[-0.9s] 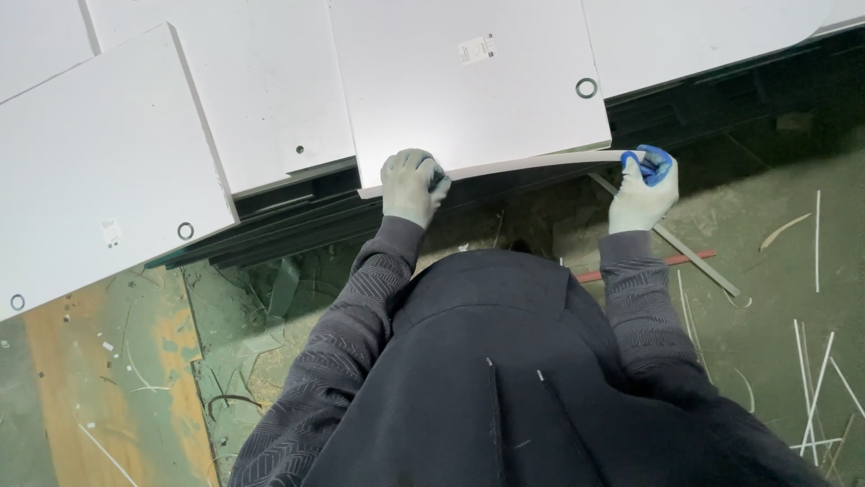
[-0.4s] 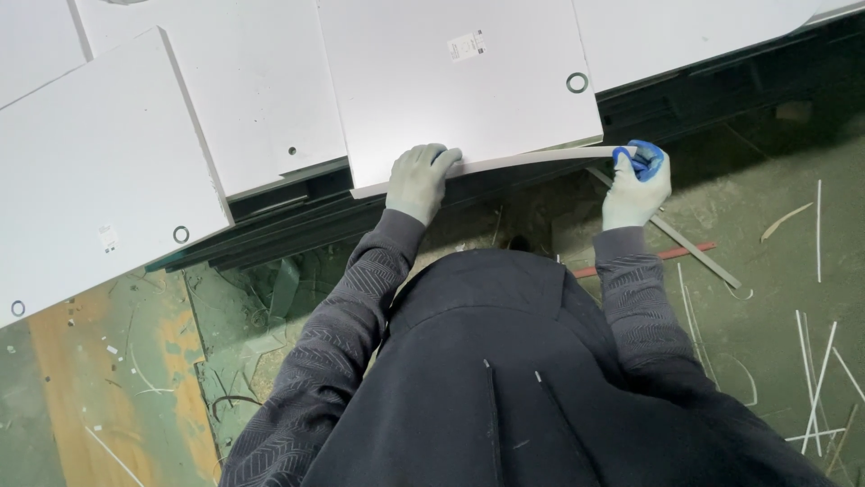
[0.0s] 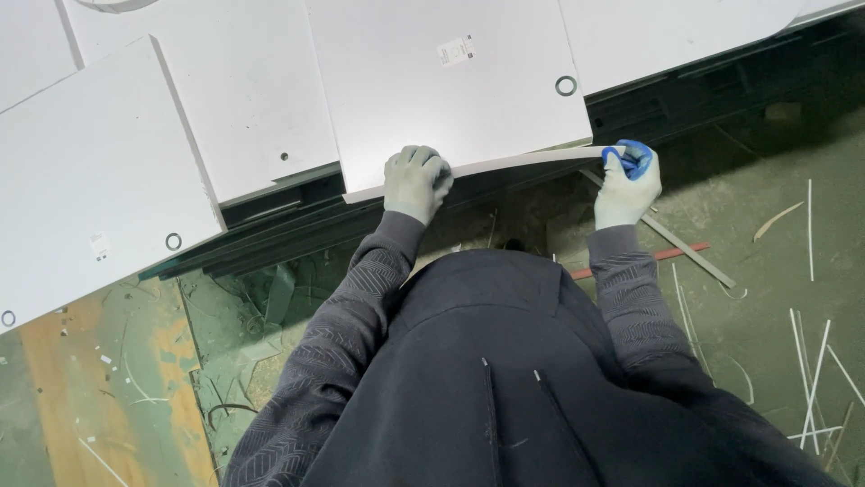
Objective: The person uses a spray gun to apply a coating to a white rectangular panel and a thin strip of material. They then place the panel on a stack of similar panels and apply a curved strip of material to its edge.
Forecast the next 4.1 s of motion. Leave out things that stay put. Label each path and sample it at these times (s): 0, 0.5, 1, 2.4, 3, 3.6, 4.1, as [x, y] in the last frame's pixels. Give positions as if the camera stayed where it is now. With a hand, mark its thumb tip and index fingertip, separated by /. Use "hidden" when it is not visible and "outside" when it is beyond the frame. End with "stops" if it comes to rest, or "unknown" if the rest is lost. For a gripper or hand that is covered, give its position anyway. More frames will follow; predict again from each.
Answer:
thin white edge banding strip: [485, 165] [484, 165] [484, 165] [494, 164] [499, 161] [505, 158] [505, 157]
left hand: [447, 185]/[443, 174] [447, 176]/[454, 142] [465, 176]/[460, 170] [484, 175]/[484, 157] [498, 169]/[492, 151] [494, 174]/[494, 154] [507, 174]/[523, 129]

